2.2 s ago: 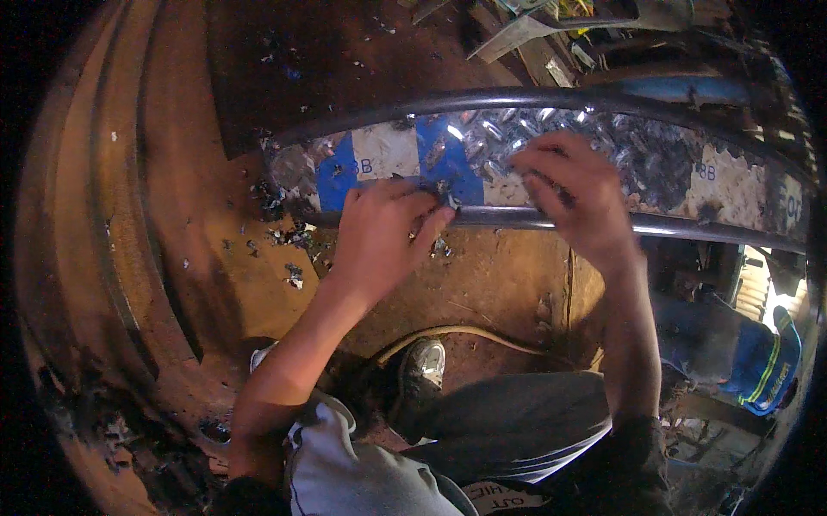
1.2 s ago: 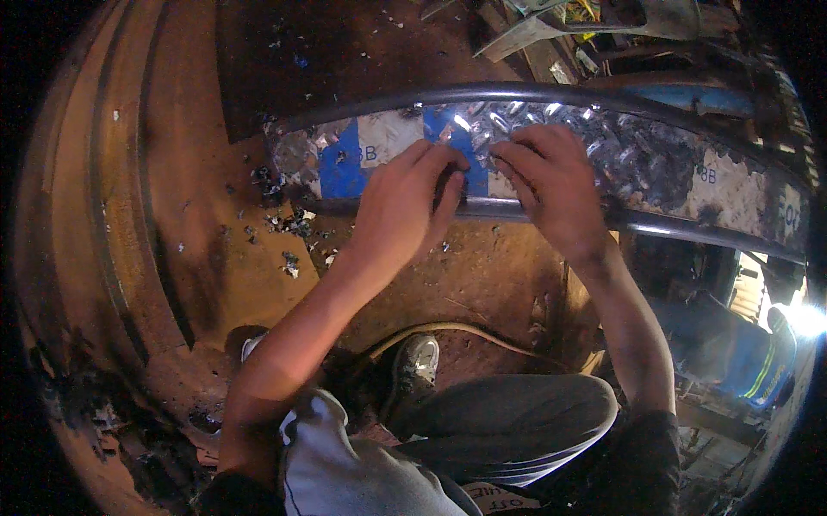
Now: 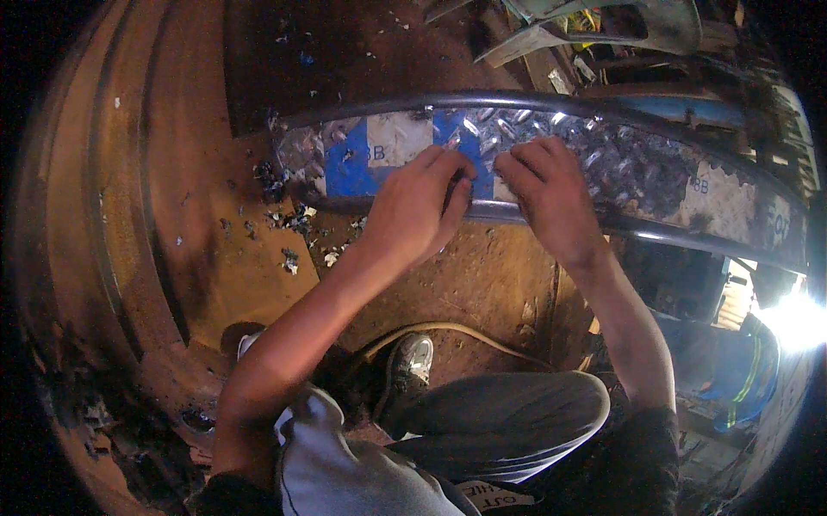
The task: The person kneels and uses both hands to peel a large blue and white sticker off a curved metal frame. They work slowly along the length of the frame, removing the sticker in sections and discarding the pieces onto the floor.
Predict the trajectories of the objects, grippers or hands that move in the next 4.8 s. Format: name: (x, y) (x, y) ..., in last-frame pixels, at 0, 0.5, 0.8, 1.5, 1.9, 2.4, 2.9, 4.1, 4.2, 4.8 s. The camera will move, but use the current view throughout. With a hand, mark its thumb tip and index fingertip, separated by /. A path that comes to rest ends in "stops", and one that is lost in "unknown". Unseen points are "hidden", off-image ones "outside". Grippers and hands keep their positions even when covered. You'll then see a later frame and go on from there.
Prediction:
left hand: (461, 185)/(463, 172) (463, 182)/(468, 164) (475, 181)/(483, 156) (480, 191)/(490, 166) (471, 188)/(474, 170) (457, 189)/(463, 169) (460, 189)/(467, 167) (464, 188)/(467, 168) (467, 189)/(470, 169) (479, 182)/(476, 162)
right hand: (517, 187)/(500, 162) (522, 183)/(506, 157) (516, 184)/(505, 159) (529, 154)/(523, 142) (511, 180)/(506, 161) (514, 191)/(502, 164) (516, 192)/(500, 162) (528, 188)/(509, 161) (529, 188)/(510, 160) (519, 197)/(506, 163)

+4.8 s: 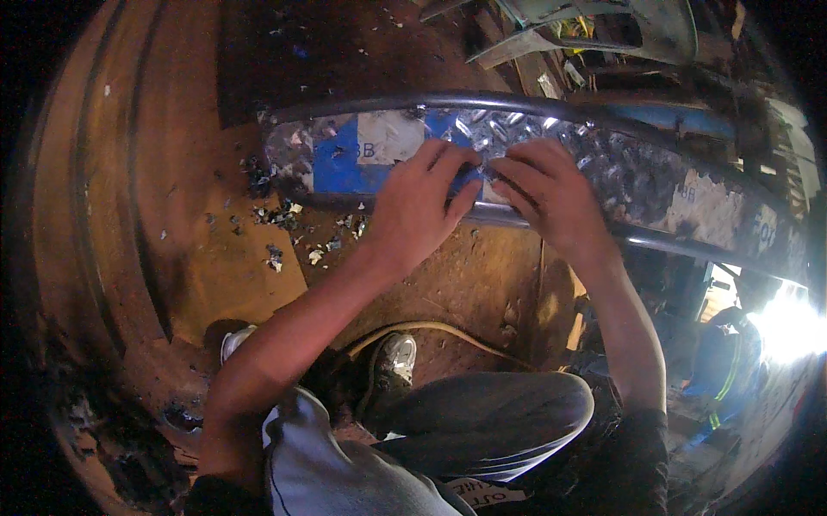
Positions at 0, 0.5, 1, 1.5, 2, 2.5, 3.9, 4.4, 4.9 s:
left hand: (469, 182)/(467, 162) (446, 173)/(452, 154) (452, 174)/(456, 155) (446, 176)/(454, 156) (447, 174)/(454, 154) (444, 170)/(451, 152) (457, 168)/(460, 157) (452, 162)/(456, 153) (446, 165)/(456, 155)
right hand: (508, 199)/(497, 165) (495, 183)/(489, 165) (513, 187)/(504, 166) (499, 188)/(495, 174) (494, 191)/(493, 177) (491, 193)/(490, 176) (491, 192)/(487, 174) (505, 200)/(506, 177) (494, 203)/(492, 191)

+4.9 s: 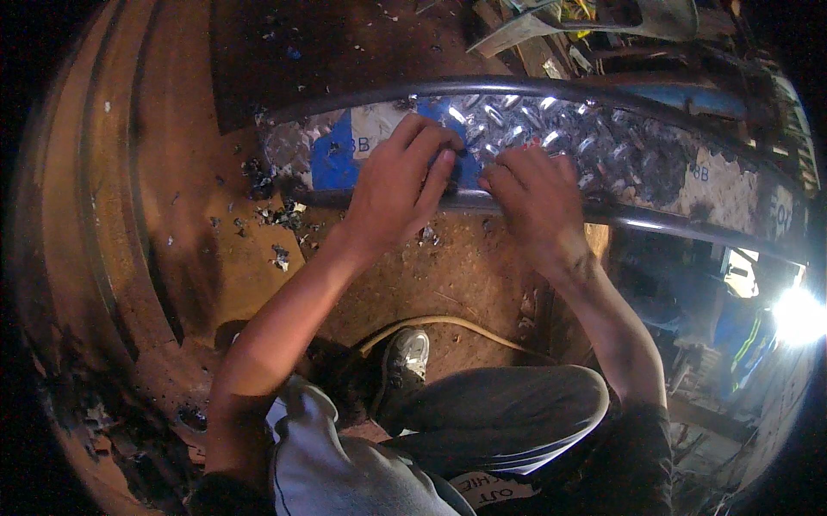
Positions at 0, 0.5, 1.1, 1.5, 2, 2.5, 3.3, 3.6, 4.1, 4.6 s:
left hand: (442, 155)/(452, 144) (443, 154)/(448, 141) (443, 151)/(446, 137) (440, 152)/(446, 138) (415, 147)/(414, 136) (401, 145)/(400, 133) (443, 162)/(459, 143) (452, 173)/(471, 148) (449, 181)/(471, 164) (454, 180)/(470, 161)
right hand: (495, 191)/(492, 179) (497, 190)/(493, 175) (488, 192)/(486, 181) (496, 200)/(488, 178) (454, 204)/(459, 186) (444, 200)/(451, 184) (493, 198)/(491, 180) (491, 195)/(489, 186) (562, 167)/(569, 157) (566, 166)/(575, 160)

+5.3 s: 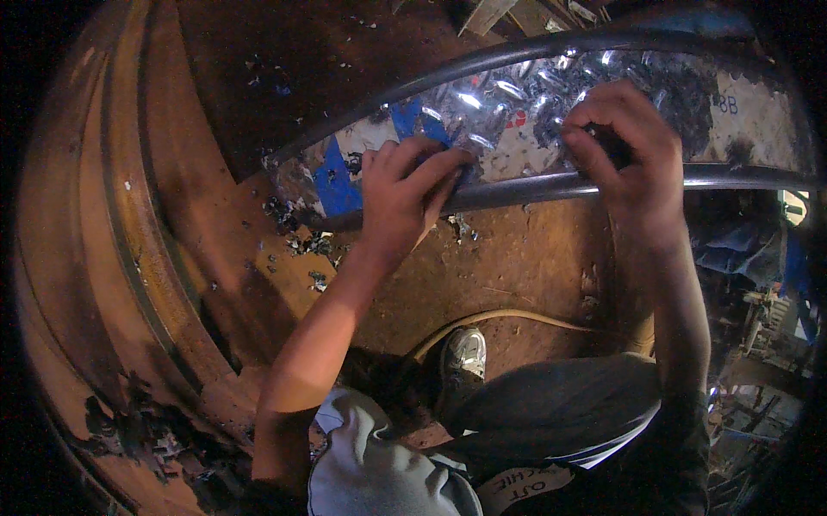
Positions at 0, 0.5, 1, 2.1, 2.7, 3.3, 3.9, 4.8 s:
blue and white sticker: (395, 132) (395, 131) (396, 123) (393, 124) (399, 115) (402, 118) (405, 129) (408, 112)
left hand: (451, 175)/(465, 156) (449, 173)/(462, 155) (453, 170)/(459, 150) (449, 178)/(458, 157) (456, 165)/(455, 146) (449, 183)/(458, 159) (411, 172)/(424, 159) (442, 173)/(457, 161)
right hand: (566, 133)/(579, 125) (568, 131)/(580, 121) (571, 126)/(585, 117) (581, 127)/(583, 118) (580, 123)/(582, 115) (578, 122)/(585, 115) (586, 120)/(590, 114) (576, 120)/(584, 115)

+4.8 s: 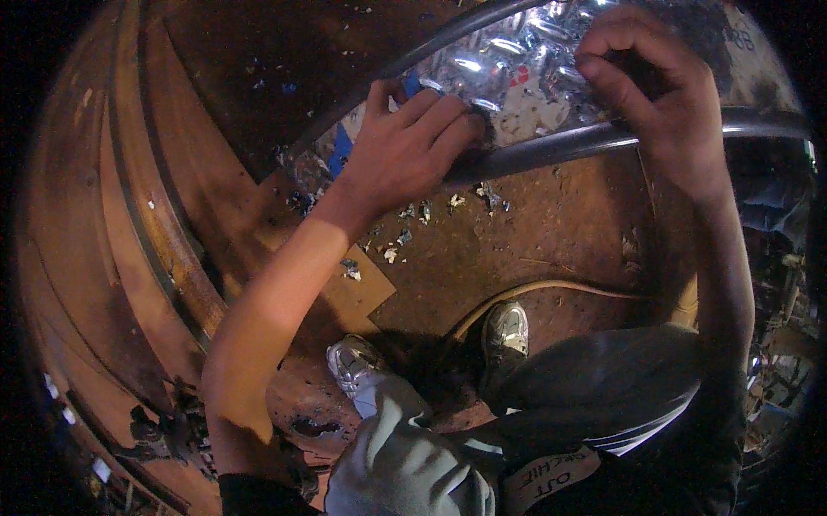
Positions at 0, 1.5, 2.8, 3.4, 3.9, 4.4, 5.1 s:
blue and white sticker: (408, 88) (413, 102) (410, 84) (405, 96) (423, 106) (407, 86) (398, 83)
left hand: (454, 144)/(468, 130) (409, 140)/(427, 122) (437, 134)/(460, 118) (445, 128)/(459, 115) (417, 132)/(422, 114) (439, 132)/(455, 118) (435, 124)/(457, 109)

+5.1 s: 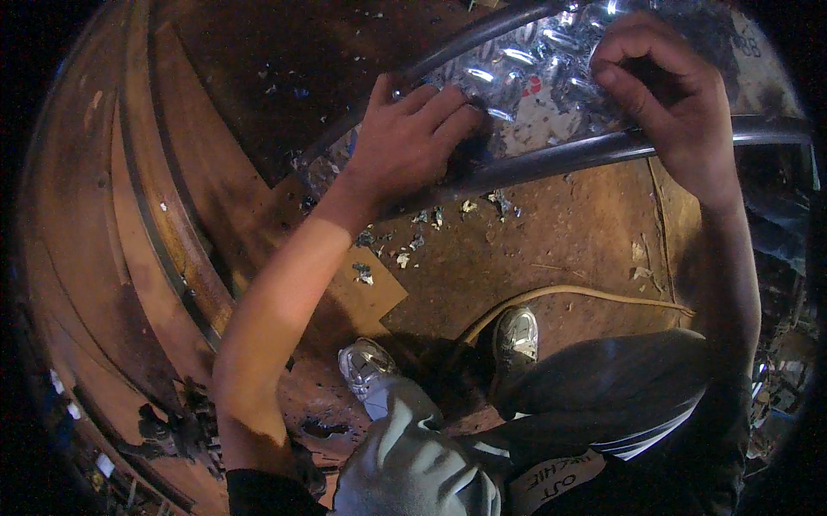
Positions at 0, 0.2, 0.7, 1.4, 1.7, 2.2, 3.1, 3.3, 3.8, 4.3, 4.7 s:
blue and white sticker: (411, 90) (419, 92) (415, 96) (417, 102) (417, 100) (428, 123) (424, 128) (425, 127) (427, 132) (450, 125) (452, 133)
left hand: (447, 131)/(469, 117) (443, 141)/(461, 127) (444, 145)/(462, 126) (459, 135)/(439, 134) (466, 141)/(441, 133) (415, 128)/(402, 118) (409, 151)/(400, 135) (408, 153)/(400, 136) (401, 153)/(397, 131) (433, 112)/(422, 92) (425, 109)/(415, 95)
right hand: (602, 74)/(604, 72) (607, 76)/(603, 64) (605, 84)/(605, 74) (594, 88)/(598, 78) (590, 80)/(595, 73) (582, 95)/(589, 80) (451, 100)/(435, 84) (448, 95)/(431, 82) (457, 93)/(438, 81) (463, 82)/(454, 70) (461, 98)/(440, 78)

